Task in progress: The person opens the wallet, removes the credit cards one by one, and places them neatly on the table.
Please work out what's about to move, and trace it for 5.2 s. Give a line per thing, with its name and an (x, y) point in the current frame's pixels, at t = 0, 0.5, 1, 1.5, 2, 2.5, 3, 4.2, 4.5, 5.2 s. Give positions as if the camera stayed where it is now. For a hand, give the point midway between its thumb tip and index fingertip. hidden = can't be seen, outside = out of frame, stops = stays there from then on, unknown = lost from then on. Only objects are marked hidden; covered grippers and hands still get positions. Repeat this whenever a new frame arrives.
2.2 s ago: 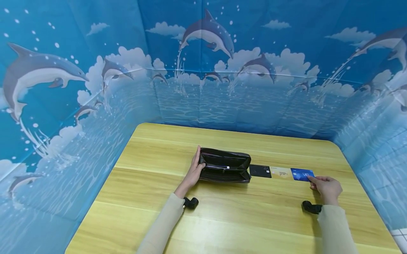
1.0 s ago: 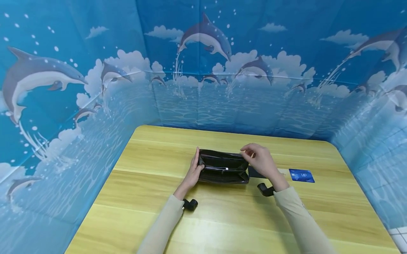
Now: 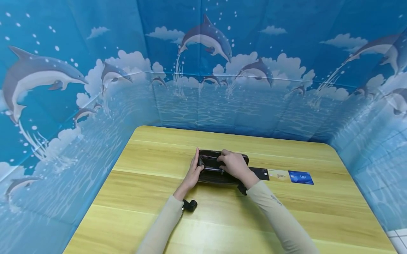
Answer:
blue VIP card: hidden hidden hidden hidden (214, 166) (214, 164) (214, 162) (220, 158) (222, 156) (240, 152)
right hand: (225, 165) (224, 166) (225, 165) (227, 166) (227, 165) (226, 164) (225, 162) (229, 155) (232, 155) (252, 150)

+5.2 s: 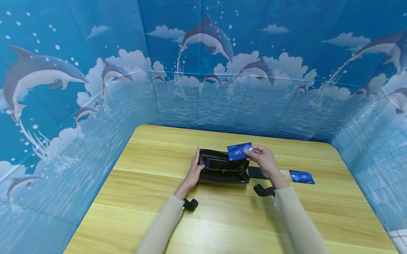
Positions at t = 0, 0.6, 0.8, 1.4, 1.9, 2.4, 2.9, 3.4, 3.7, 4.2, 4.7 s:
blue VIP card: (240, 152) (264, 146) (276, 149) (317, 164) (330, 173) (331, 179) (327, 181) (326, 182) stops
right hand: (253, 150) (278, 147) (291, 151) (331, 167) (343, 177) (345, 182) (342, 184) stops

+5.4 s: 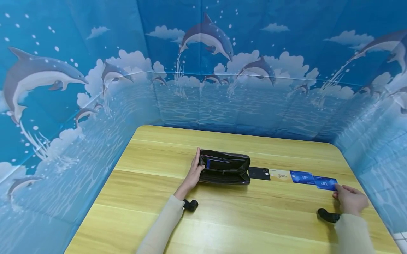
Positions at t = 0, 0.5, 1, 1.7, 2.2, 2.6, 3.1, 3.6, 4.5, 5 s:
right hand: (344, 184) (314, 160) (248, 160) (231, 162) stops

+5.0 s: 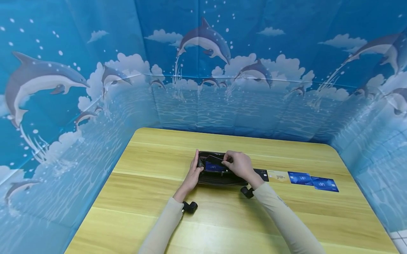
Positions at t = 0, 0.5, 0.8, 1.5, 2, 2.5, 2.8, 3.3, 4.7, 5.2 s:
black card: (218, 161) (218, 158) (220, 157) (222, 157) (236, 154) (262, 151) (269, 157) (267, 184) (260, 189) (260, 189)
right hand: (230, 162) (231, 159) (232, 156) (233, 156) (249, 151) (277, 153) (283, 158) (280, 182) (275, 192) (275, 193)

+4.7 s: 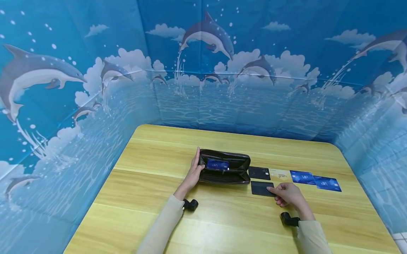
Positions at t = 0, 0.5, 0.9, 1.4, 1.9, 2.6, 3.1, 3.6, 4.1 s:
right hand: (277, 191) (277, 192) (277, 192) (277, 192) (277, 191) (268, 171) (244, 160) (233, 162) (234, 163)

